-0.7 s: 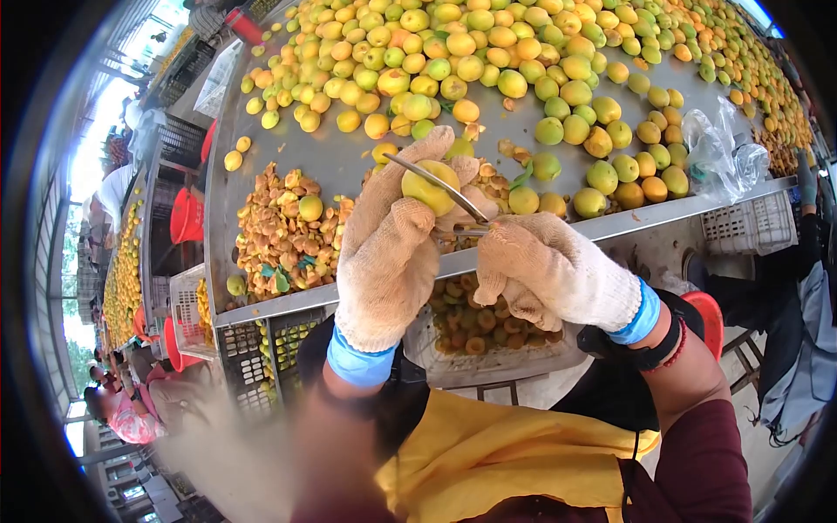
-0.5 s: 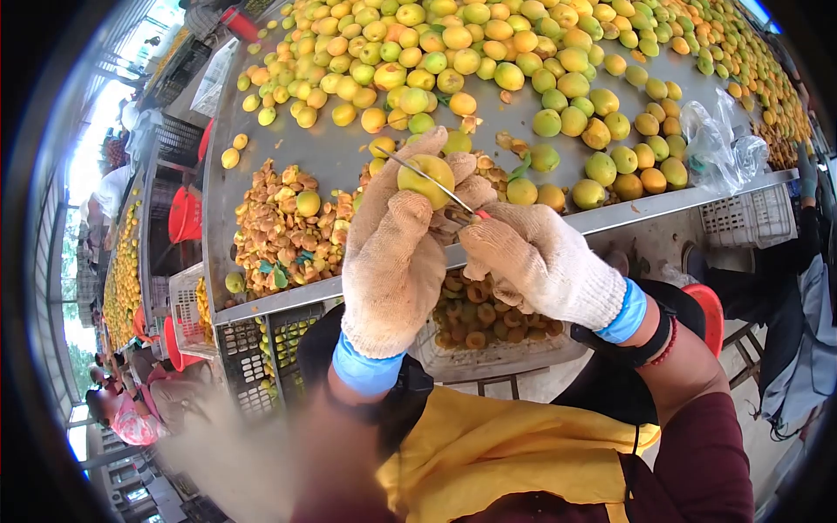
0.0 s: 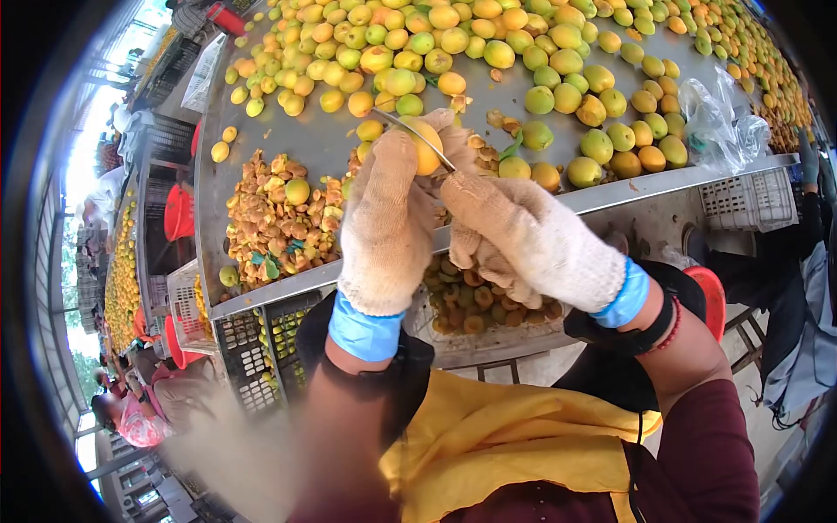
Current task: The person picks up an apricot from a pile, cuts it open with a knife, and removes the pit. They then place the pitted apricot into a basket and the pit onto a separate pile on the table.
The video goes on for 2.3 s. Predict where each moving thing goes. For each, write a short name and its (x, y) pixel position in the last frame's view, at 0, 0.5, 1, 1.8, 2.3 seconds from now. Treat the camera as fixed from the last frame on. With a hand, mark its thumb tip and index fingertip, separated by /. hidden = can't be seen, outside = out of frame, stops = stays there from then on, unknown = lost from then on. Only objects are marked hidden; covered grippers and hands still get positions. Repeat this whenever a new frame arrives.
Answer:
yellow apricot: (420, 146) (431, 156) (405, 158) (448, 183) (455, 178)
red-handled knife: (445, 161) (456, 183) (452, 178) (473, 120) (475, 123)
left hand: (384, 142)/(435, 119) (398, 144)/(443, 132) (376, 147)/(414, 128) (468, 193)/(457, 148) (441, 179)/(458, 141)
right hand: (451, 184)/(472, 258) (451, 203)/(472, 251) (468, 208)/(491, 274) (460, 160)/(467, 192) (471, 154)/(473, 182)

